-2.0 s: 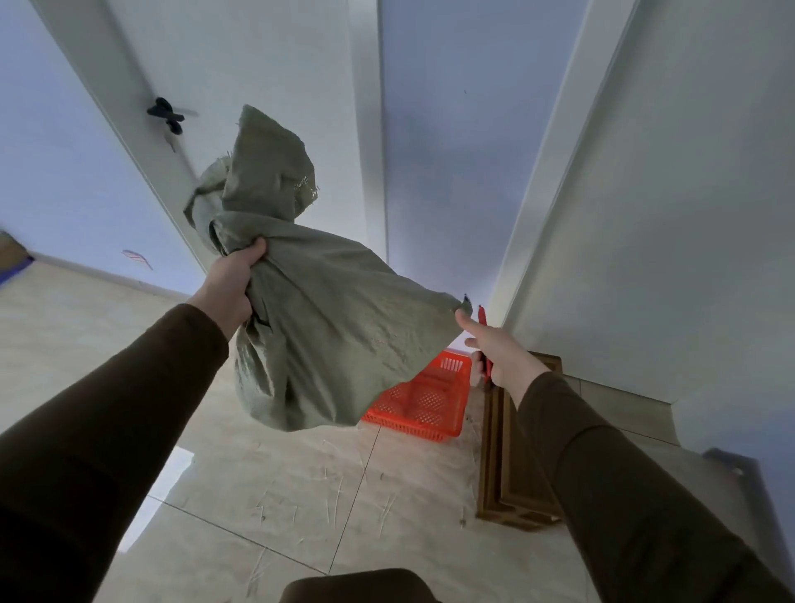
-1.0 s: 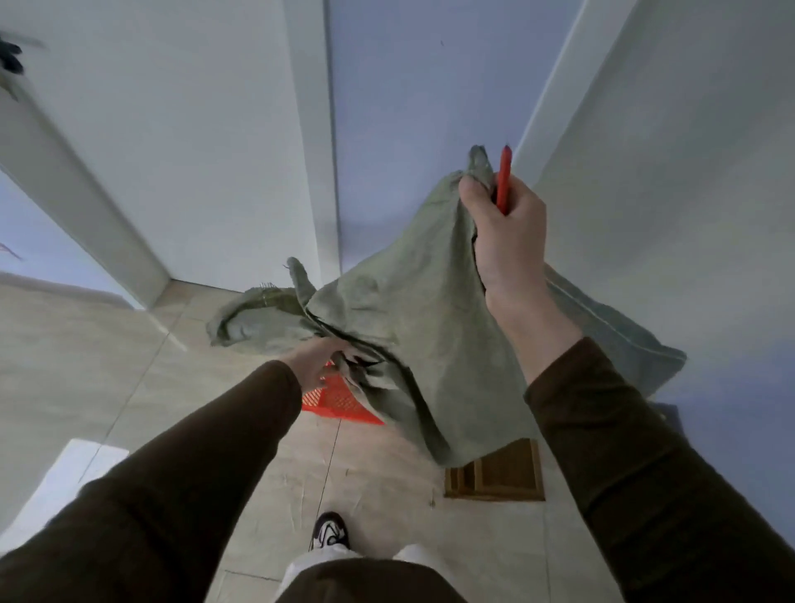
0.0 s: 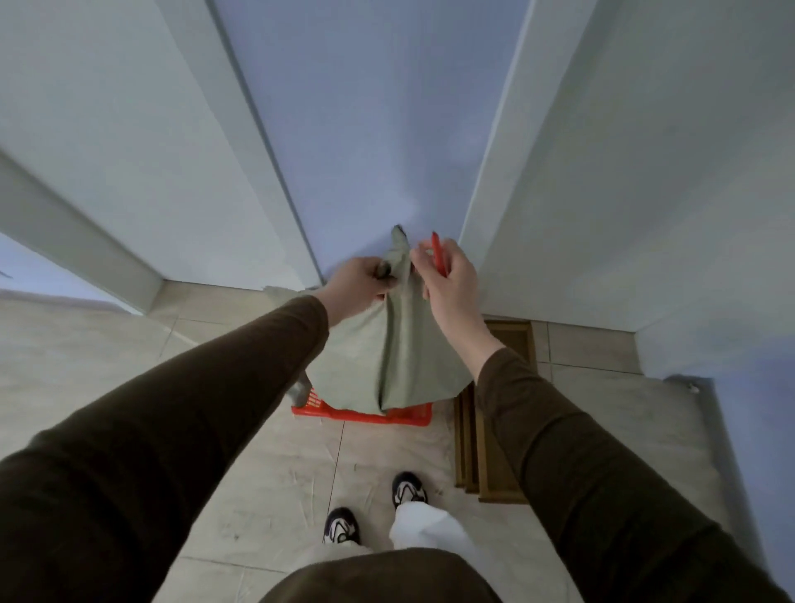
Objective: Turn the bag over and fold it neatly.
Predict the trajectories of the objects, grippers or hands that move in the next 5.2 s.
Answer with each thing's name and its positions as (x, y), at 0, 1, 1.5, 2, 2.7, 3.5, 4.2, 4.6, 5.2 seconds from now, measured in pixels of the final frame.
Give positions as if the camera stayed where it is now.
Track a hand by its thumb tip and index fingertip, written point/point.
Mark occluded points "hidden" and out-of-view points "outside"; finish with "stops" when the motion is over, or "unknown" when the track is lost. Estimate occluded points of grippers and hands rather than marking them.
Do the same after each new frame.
green woven sack: (391, 342) (367, 322) (345, 337) (339, 340) (303, 286) (244, 273) (311, 500) outside outside
red and black utility knife: (439, 256) (507, 275) (478, 266) (496, 264) (506, 176) (523, 172) (434, 321) (391, 400) (300, 504)
left hand: (390, 286)/(388, 286) (236, 286)/(238, 276) (225, 305)/(215, 300) (177, 294)/(186, 295) (59, 187)/(100, 198) outside (95, 263)/(264, 232) (128, 547)/(288, 428) (236, 548)/(224, 479)
right hand: (417, 247)/(421, 264) (481, 268)/(480, 281) (453, 267)/(459, 283) (471, 259)/(468, 263) (492, 132)/(478, 145) (530, 92)/(503, 112) (401, 208)/(343, 268) (236, 378)/(254, 318) (140, 510)/(216, 468)

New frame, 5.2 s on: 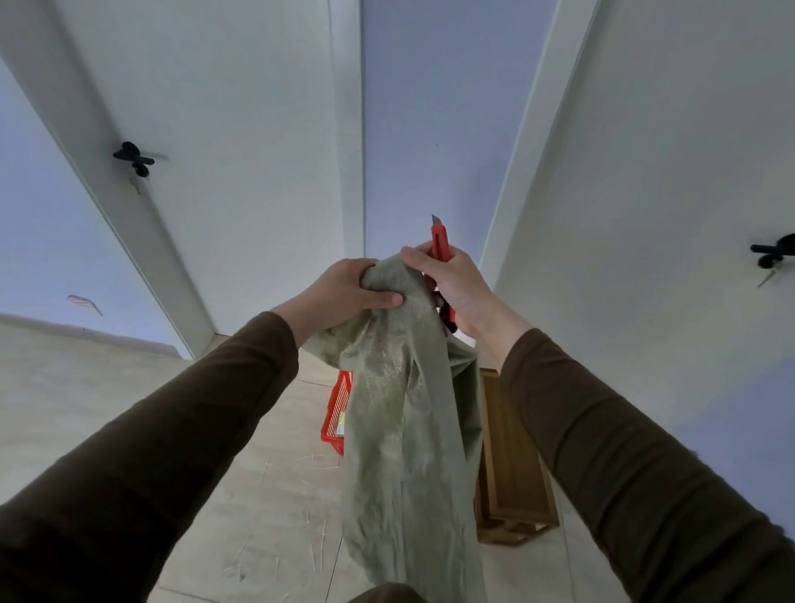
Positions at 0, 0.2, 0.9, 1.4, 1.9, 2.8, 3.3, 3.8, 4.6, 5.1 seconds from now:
green woven sack: (407, 416) (400, 419) (396, 404) (376, 414) (386, 406) (387, 405) (392, 398) (402, 401) (396, 394) (390, 395)
red and black utility knife: (442, 264) (431, 282) (447, 276) (426, 293) (435, 282) (449, 352) (446, 316) (446, 335) (454, 365) (450, 318)
left hand: (404, 303)/(397, 284) (402, 286)/(386, 296) (417, 314)/(390, 280) (391, 287)/(376, 285) (402, 325)/(381, 283) (394, 327)/(374, 285) (393, 296)/(372, 289) (393, 329)/(364, 288) (400, 346)/(356, 277) (379, 310)/(361, 292)
right hand: (398, 251)/(409, 260) (388, 306)/(391, 259) (409, 269)/(404, 281) (385, 320)/(401, 283) (403, 276)/(401, 287) (406, 291)/(404, 311) (398, 318)/(412, 295) (408, 294)/(414, 300) (400, 312)/(417, 306) (410, 318)/(444, 280)

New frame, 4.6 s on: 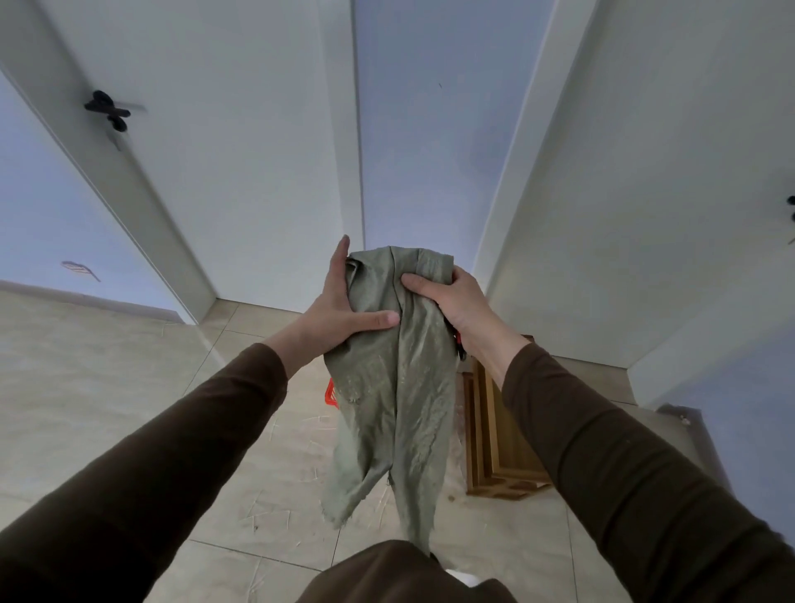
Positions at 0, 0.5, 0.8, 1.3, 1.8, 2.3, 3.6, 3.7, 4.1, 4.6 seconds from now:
green woven sack: (395, 367) (388, 368) (390, 370) (372, 378) (398, 391) (382, 367) (392, 305) (392, 305) (421, 287) (416, 277)
red and black utility knife: (457, 336) (454, 285) (457, 282) (438, 293) (481, 314) (469, 310) (473, 323) (472, 349) (472, 336) (435, 353)
left hand: (398, 317)/(350, 241) (375, 277)/(355, 257) (382, 276)/(360, 265) (376, 268)/(363, 264) (399, 326)/(359, 248) (362, 291)/(357, 284) (359, 294)/(376, 280) (362, 287)/(380, 262) (398, 324)/(383, 264) (368, 301)/(385, 276)
right hand: (398, 279)/(417, 271) (408, 286)/(447, 242) (419, 276)/(438, 261) (394, 334)/(410, 262) (423, 289)/(430, 293) (414, 306)/(439, 255) (447, 259)/(422, 292) (414, 286)/(409, 292) (440, 270)/(430, 279) (434, 270)/(409, 272)

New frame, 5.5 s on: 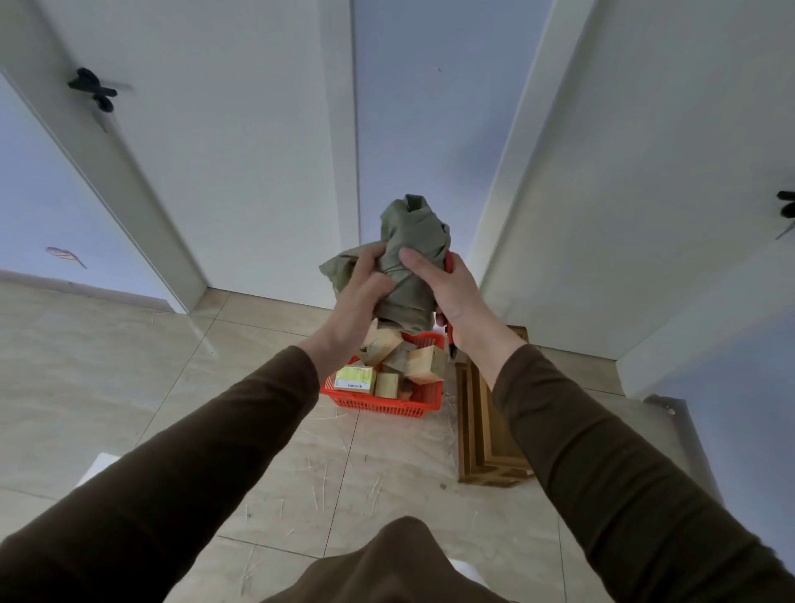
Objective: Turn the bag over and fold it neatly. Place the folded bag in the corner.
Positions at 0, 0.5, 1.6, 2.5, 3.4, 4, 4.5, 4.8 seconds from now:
green woven sack: (404, 255) (396, 278) (591, 416) outside (780, 598) outside stops
red and black utility knife: (448, 305) (435, 343) (651, 512) outside outside outside outside outside
left hand: (396, 275)/(401, 250) (350, 252)/(385, 267) (597, 422)/(560, 403) outside (765, 589)/(750, 580) outside/(713, 599) (716, 601)/(696, 584) outside/(699, 581)
right hand: (402, 249)/(421, 251) (407, 259)/(398, 269) (620, 446)/(618, 449) outside outside outside outside outside

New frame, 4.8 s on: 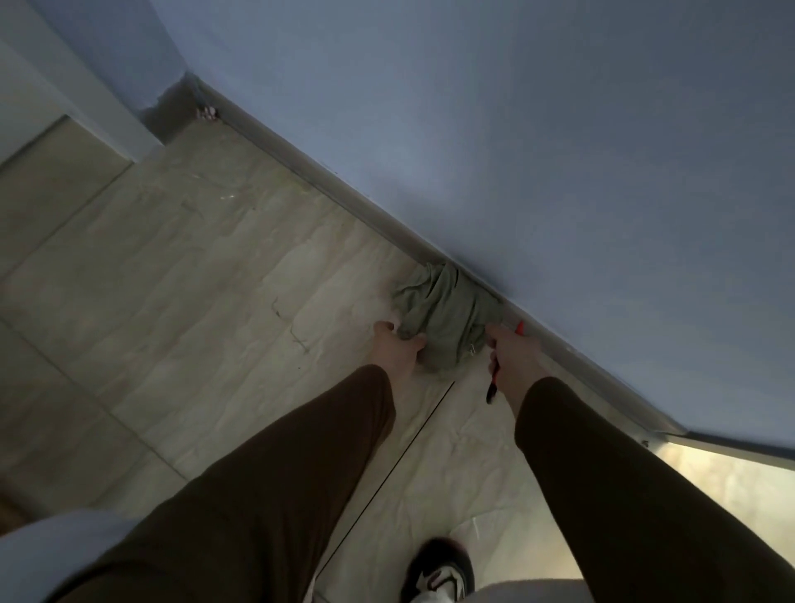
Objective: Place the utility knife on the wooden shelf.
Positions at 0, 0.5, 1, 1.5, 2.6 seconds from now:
red and black utility knife: (501, 364) (497, 424) hidden hidden hidden
left hand: (424, 331)/(393, 325) (348, 376)/(328, 369) unknown
right hand: (486, 329)/(500, 331) (472, 378)/(473, 369) unknown

